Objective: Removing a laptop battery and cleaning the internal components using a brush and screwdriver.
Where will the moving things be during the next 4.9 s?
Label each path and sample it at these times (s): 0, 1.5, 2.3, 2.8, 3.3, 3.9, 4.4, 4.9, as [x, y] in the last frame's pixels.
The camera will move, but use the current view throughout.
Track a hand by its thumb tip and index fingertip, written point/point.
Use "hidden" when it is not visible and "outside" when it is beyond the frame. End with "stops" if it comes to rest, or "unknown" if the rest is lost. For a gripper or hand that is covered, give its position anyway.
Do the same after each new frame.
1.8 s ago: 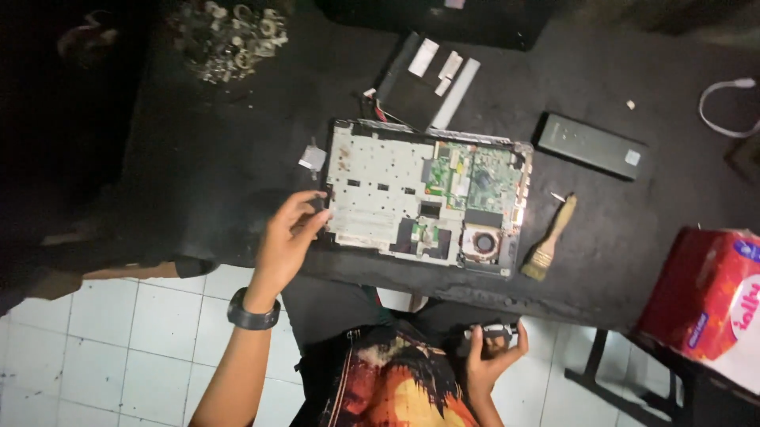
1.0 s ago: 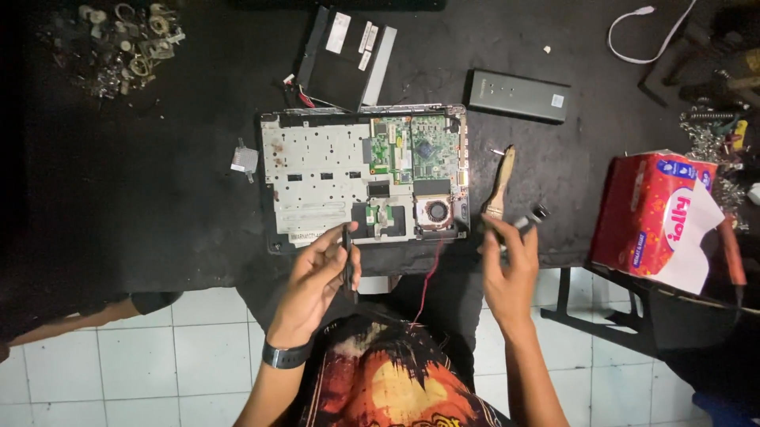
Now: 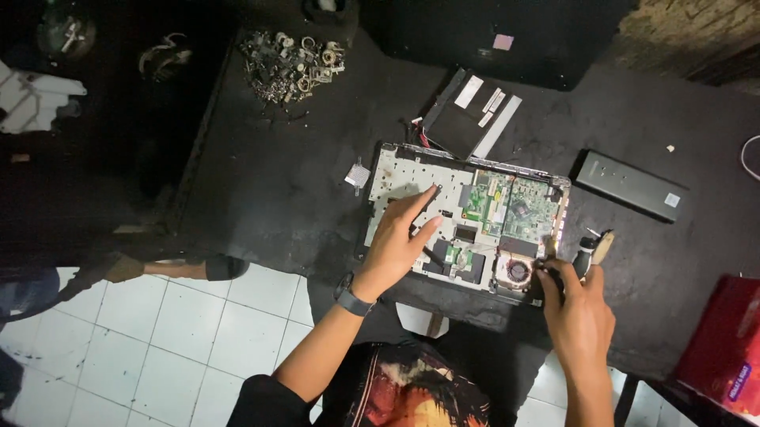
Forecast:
black and silver screwdriver: [582, 261] [584, 261] [602, 274] [591, 283] [589, 285] [595, 291] [592, 291] [580, 302]
left hand: [438, 221]/[435, 186] [530, 304]/[535, 264] [527, 302]/[545, 272] outside unknown
right hand: [541, 277]/[550, 267] [546, 279]/[546, 265] [545, 282]/[563, 276] [535, 292]/[560, 291] [527, 294]/[558, 298] [533, 289]/[553, 289] [528, 296]/[555, 285] [521, 304]/[549, 289]

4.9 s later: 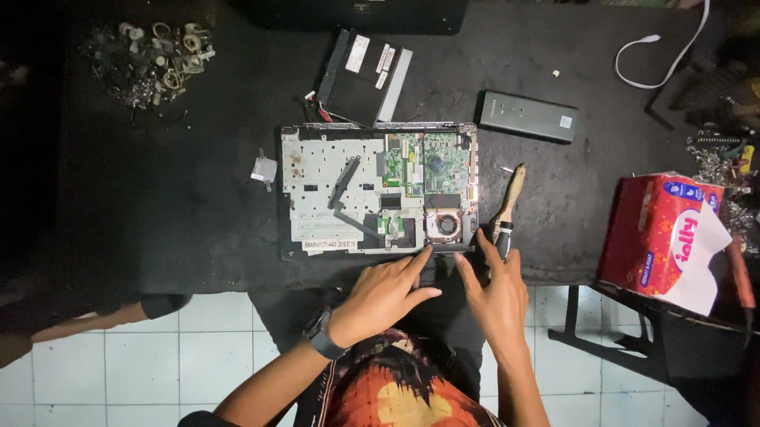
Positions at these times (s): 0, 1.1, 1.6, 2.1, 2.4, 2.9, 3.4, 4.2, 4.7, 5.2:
wooden-handled brush: [508, 204] [508, 204] [508, 204] [508, 204] [508, 204] [502, 207] [460, 211] [390, 205] [400, 200] [374, 223]
black and silver screwdriver: [502, 242] [496, 238] [471, 241] [486, 197] [482, 192] stops
L-shaped black laptop speaker: [469, 232] [470, 230] [434, 236] [339, 206] [349, 193] [378, 179] [388, 179] [383, 196] [380, 186] [391, 185]
left hand: [434, 290]/[428, 247] [432, 283]/[436, 253] [435, 280]/[435, 246] [333, 241]/[328, 211] [341, 224]/[337, 199] [365, 212]/[368, 196] [365, 215]/[364, 196] [373, 218]/[372, 208] [369, 216]/[369, 203] [379, 223]/[374, 203]
right hand: [455, 257]/[478, 235] [468, 239]/[475, 244] [444, 255]/[451, 256] [491, 206]/[491, 176] [491, 201]/[502, 180] [518, 194]/[524, 209] [506, 200]/[496, 187] [416, 199]/[414, 194] [428, 195]/[429, 188] [406, 205]/[404, 199]

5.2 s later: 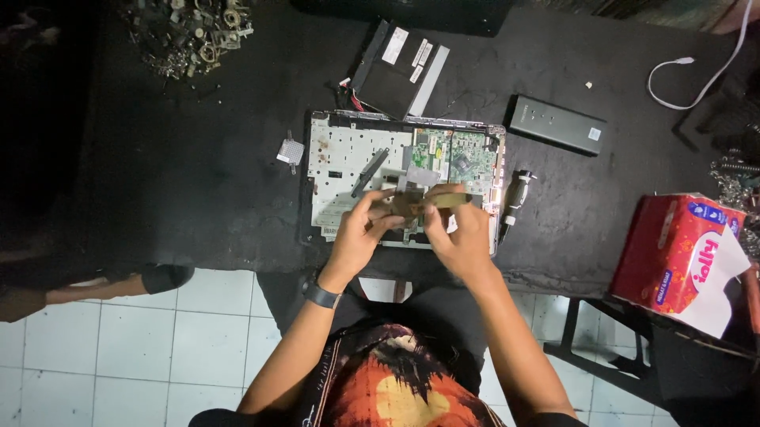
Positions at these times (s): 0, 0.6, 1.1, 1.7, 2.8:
wooden-handled brush: [430, 203] [451, 195] [474, 202] [447, 203] [449, 255]
L-shaped black laptop speaker: [418, 178] [416, 174] [407, 208] [392, 216] [391, 238]
left hand: [403, 215]/[400, 194] [399, 211]/[396, 199] [394, 211]/[403, 202] [391, 220]/[386, 203] [381, 229]/[391, 222]
right hand: [433, 199]/[431, 193] [458, 191]/[455, 189] [488, 201]/[482, 198] [456, 210]/[454, 210] [459, 257]/[455, 251]

